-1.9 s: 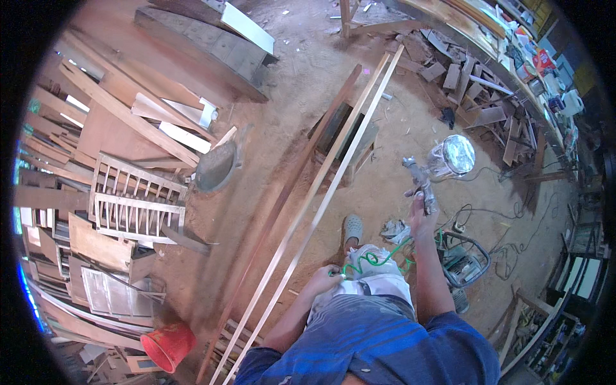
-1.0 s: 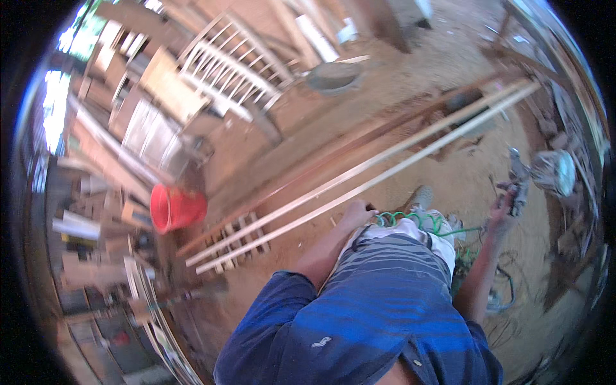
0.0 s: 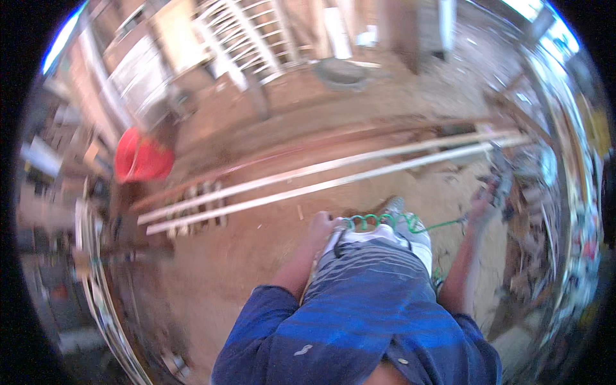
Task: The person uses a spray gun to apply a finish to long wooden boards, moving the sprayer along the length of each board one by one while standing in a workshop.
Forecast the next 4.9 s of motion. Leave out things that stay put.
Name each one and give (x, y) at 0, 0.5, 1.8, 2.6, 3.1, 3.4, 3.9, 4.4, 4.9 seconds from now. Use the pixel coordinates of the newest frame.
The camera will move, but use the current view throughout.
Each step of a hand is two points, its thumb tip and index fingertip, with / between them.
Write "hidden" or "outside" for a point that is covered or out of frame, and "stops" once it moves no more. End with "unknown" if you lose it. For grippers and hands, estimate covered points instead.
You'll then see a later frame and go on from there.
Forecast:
metal spray gun with paint cup: (515, 171) (522, 210) (491, 145) (512, 141) (491, 140) (473, 142) (498, 142) (479, 142) (446, 149)
green coiled air hose: (387, 221) (397, 224) (426, 208) (452, 183) (438, 194) (424, 202) (438, 192) (422, 199) (398, 216)
left hand: (342, 219)/(334, 222) (363, 202)/(355, 200) (419, 205)/(414, 203) (447, 192)/(440, 187) (430, 197)/(424, 193) (418, 200)/(410, 195) (432, 201)/(426, 196) (413, 205)/(406, 199) (389, 213)/(382, 207)
right hand: (494, 180)/(493, 175) (504, 210)/(502, 205) (486, 149)/(481, 151) (503, 138)/(498, 142) (483, 141)/(480, 145) (466, 146)/(462, 150) (487, 142)/(483, 146) (469, 145)/(467, 149) (436, 156)/(433, 159)

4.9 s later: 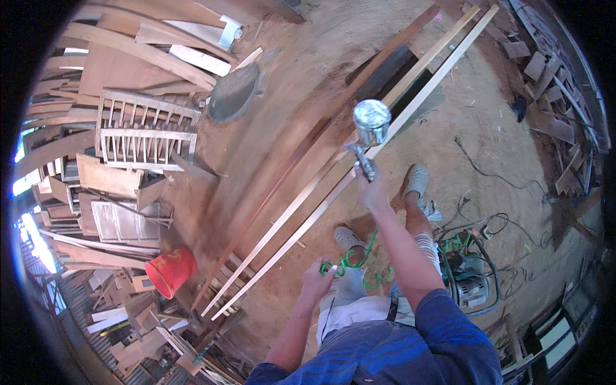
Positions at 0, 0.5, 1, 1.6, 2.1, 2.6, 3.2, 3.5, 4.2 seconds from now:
metal spray gun with paint cup: (369, 138) (371, 137) (314, 192) (361, 157) (304, 206) (270, 242) (289, 227) (264, 241) (234, 276)
green coiled air hose: (349, 260) (342, 261) (317, 287) (321, 273) (293, 294) (278, 310) (279, 304) (272, 311) (255, 327)
left hand: (334, 269)/(328, 260) (326, 275)/(321, 266) (308, 287)/(303, 278) (308, 291)/(304, 283) (283, 305)/(280, 297) (269, 311)/(267, 304) (272, 318)/(270, 311) (266, 320)/(264, 313) (249, 329)/(249, 322)
right hand: (357, 165)/(360, 165) (354, 163)/(357, 163) (310, 217)/(316, 214) (341, 181)/(344, 180) (293, 225)/(298, 226) (267, 258)/(272, 257) (279, 241)/(284, 241) (261, 257)/(267, 255) (235, 288)/(241, 287)

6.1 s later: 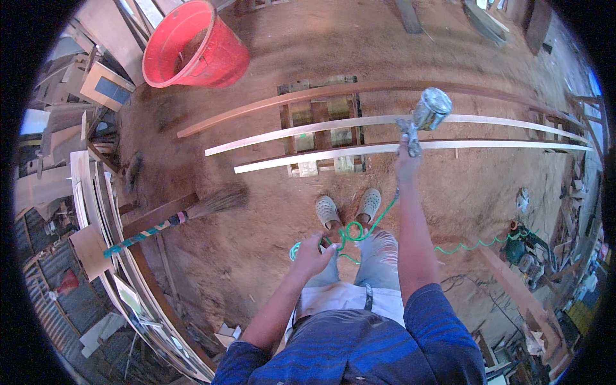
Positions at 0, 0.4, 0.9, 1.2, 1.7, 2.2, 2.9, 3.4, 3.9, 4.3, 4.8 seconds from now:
metal spray gun with paint cup: (424, 119) (455, 123) (365, 121) (309, 128) (333, 127) (337, 126) (222, 139) (195, 147) (203, 144) (238, 131) (293, 124)
green coiled air hose: (350, 232) (362, 227) (306, 242) (274, 249) (279, 247) (271, 248) (233, 250) (219, 247) (219, 244) (230, 243) (243, 243)
left hand: (335, 247)/(329, 235) (343, 248)/(336, 236) (292, 258)/(285, 246) (264, 261)/(259, 250) (268, 262)/(264, 252) (262, 264)/(258, 253) (230, 265)/(228, 258) (218, 261)/(218, 255) (218, 258)/(217, 251) (226, 258)/(225, 248) (238, 259)/(236, 249)
right hand: (403, 135)/(399, 135) (433, 133)/(431, 132) (345, 141)/(346, 145) (294, 151)/(297, 158) (314, 149)/(316, 154) (317, 144)/(320, 149) (219, 162)/(228, 164) (195, 169)/(204, 168) (202, 165)/(212, 167) (233, 153)/(239, 156) (279, 141)/(285, 147)

